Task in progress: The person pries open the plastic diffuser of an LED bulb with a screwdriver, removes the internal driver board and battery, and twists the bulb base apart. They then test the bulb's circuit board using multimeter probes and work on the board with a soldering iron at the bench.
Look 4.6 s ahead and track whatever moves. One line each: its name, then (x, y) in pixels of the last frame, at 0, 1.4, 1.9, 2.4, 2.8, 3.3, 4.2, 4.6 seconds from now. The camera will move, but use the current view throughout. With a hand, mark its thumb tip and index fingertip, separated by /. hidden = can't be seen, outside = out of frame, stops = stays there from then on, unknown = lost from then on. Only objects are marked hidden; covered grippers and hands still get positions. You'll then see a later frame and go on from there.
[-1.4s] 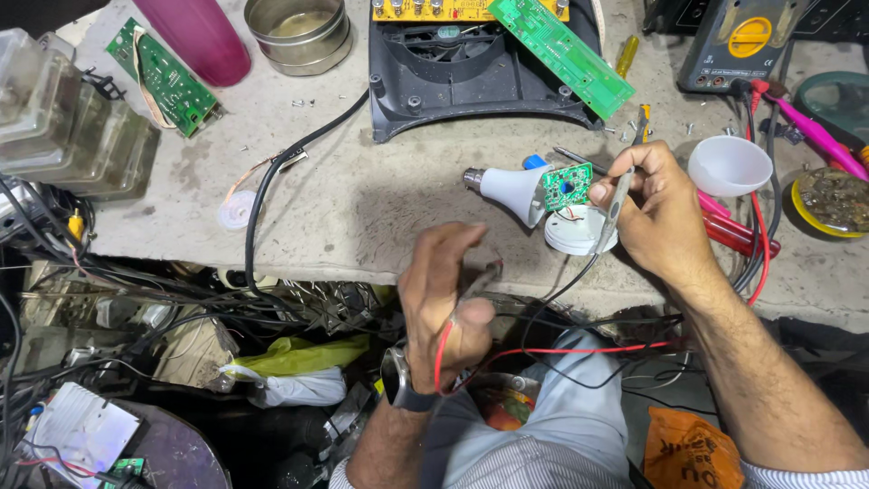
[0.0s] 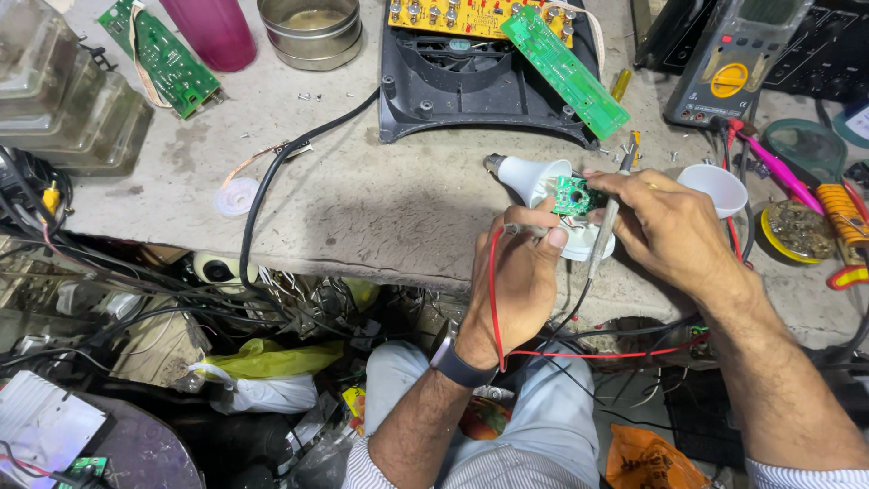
grey multimeter probe with red lead: (527, 231) (514, 253) (517, 239) (534, 240) (536, 240) (535, 241) (532, 237) (529, 235)
grey multimeter probe with black lead: (606, 228) (620, 220) (611, 231) (746, 228) (693, 230) (681, 236) (671, 235) (672, 234)
small green bulb driver board: (573, 196) (577, 194) (589, 202) (604, 204) (599, 208) stops
left hand: (560, 231)/(551, 222) (557, 237)/(537, 227) (558, 229)/(554, 220) (572, 230)/(560, 222) (576, 232)/(574, 227) (574, 228)/(555, 221) (570, 224)/(560, 215) (571, 223)/(567, 217)
right hand: (616, 215)/(597, 180) (588, 227)/(636, 179) (588, 228)/(628, 182) (733, 210)/(706, 210) (632, 219)/(648, 202) (606, 231)/(614, 216) stops

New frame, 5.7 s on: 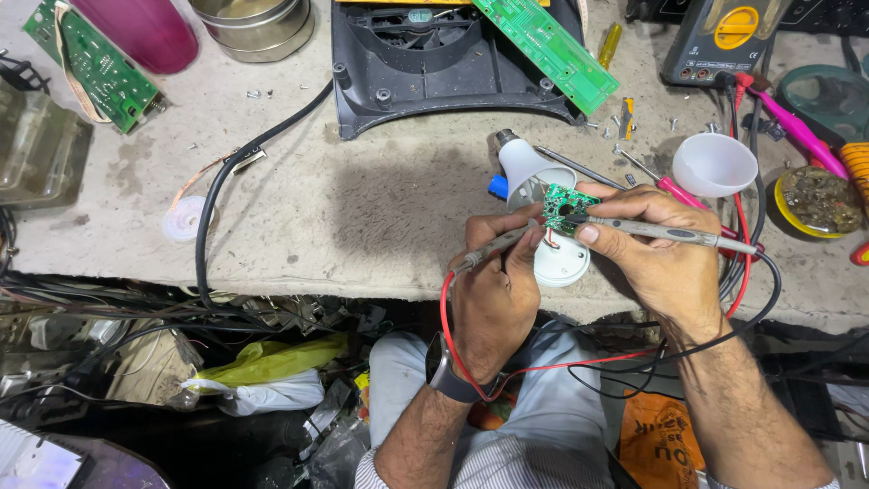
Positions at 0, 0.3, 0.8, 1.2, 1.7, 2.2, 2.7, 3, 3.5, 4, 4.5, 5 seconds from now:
grey multimeter probe with red lead: (493, 247) (492, 247) (493, 247) (492, 246) (493, 247) (495, 248) (490, 255) (469, 295) (355, 249) (336, 222) stops
grey multimeter probe with black lead: (659, 232) (657, 233) (657, 233) (657, 234) (657, 235) (657, 236) (722, 237) (714, 227) (646, 154) stops
left hand: (541, 235)/(541, 223) (539, 233)/(541, 222) (540, 235)/(543, 225) (540, 235)/(543, 225) (540, 234)/(541, 220) (539, 235)/(541, 224) (535, 243)/(526, 227) (523, 272)/(505, 253) (328, 227)/(337, 174) (457, 235)/(455, 181) (524, 216)/(560, 180) (533, 232)/(552, 176)
right hand: (579, 233)/(590, 212) (578, 232)/(588, 212) (581, 232)/(589, 211) (580, 232)/(588, 212) (579, 232)/(588, 213) (578, 234)/(589, 215) (681, 202)/(683, 186) (687, 189)/(709, 163) (749, 295)/(764, 232) outside (609, 253)/(624, 217) (578, 218)/(589, 213)

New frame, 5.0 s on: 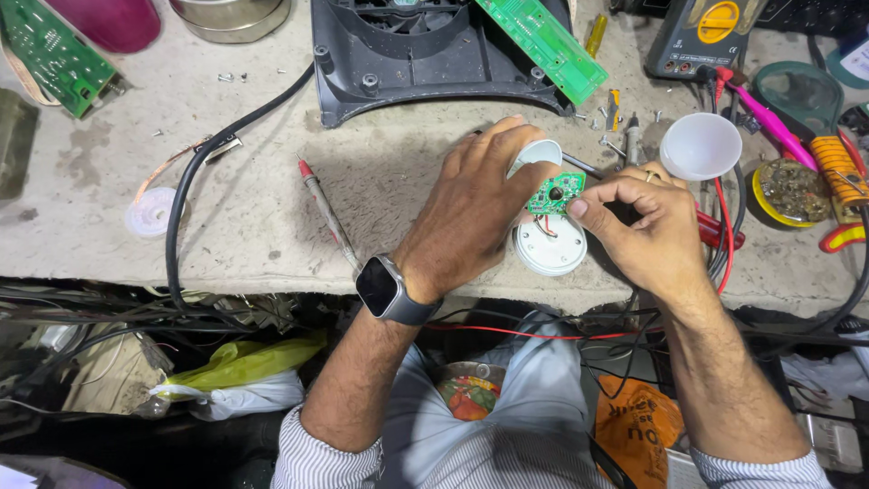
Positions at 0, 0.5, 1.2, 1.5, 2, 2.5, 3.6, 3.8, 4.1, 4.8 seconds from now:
small green bulb driver board: (557, 193) (557, 194) (557, 195) (554, 195) (545, 194) (533, 201) (546, 207) (541, 206) (543, 210) (554, 201)
white bulb housing with metal cap: (535, 158) (529, 160) (514, 158) (512, 159) (517, 160) (527, 166) (529, 171) stops
left hand: (530, 224)/(553, 167) (521, 219)/(550, 169) (529, 214)/(547, 178) (523, 214)/(542, 175) (524, 220)/(549, 146) (525, 220)/(521, 114) stops
right hand: (574, 209)/(584, 204) (578, 214)/(582, 204) (571, 218)/(576, 213) (571, 218)/(573, 207) (591, 200)/(603, 178) (539, 277)/(568, 172) (535, 283)/(541, 189) (539, 284)/(540, 189) (543, 285)/(542, 189) (547, 288)/(542, 197)

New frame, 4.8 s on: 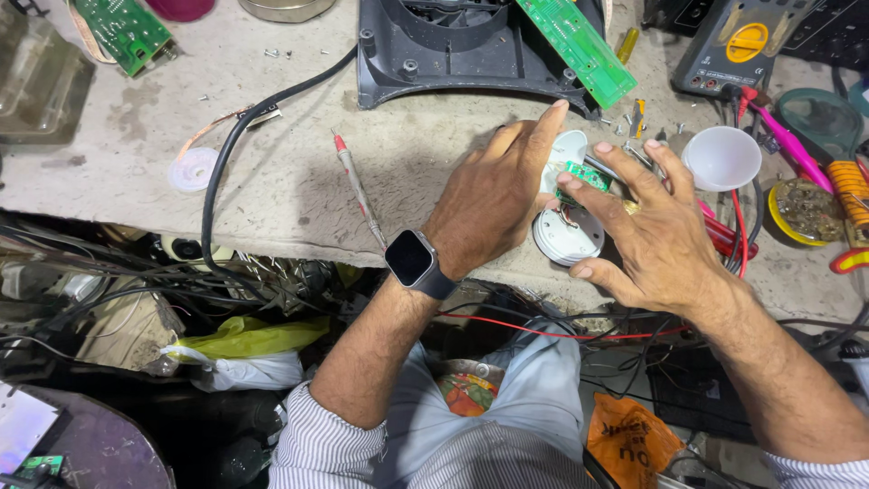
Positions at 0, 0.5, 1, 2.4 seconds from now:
right hand: (566, 270)/(568, 183) (579, 284)/(583, 201) (586, 277)/(599, 196) (581, 272)/(608, 173)

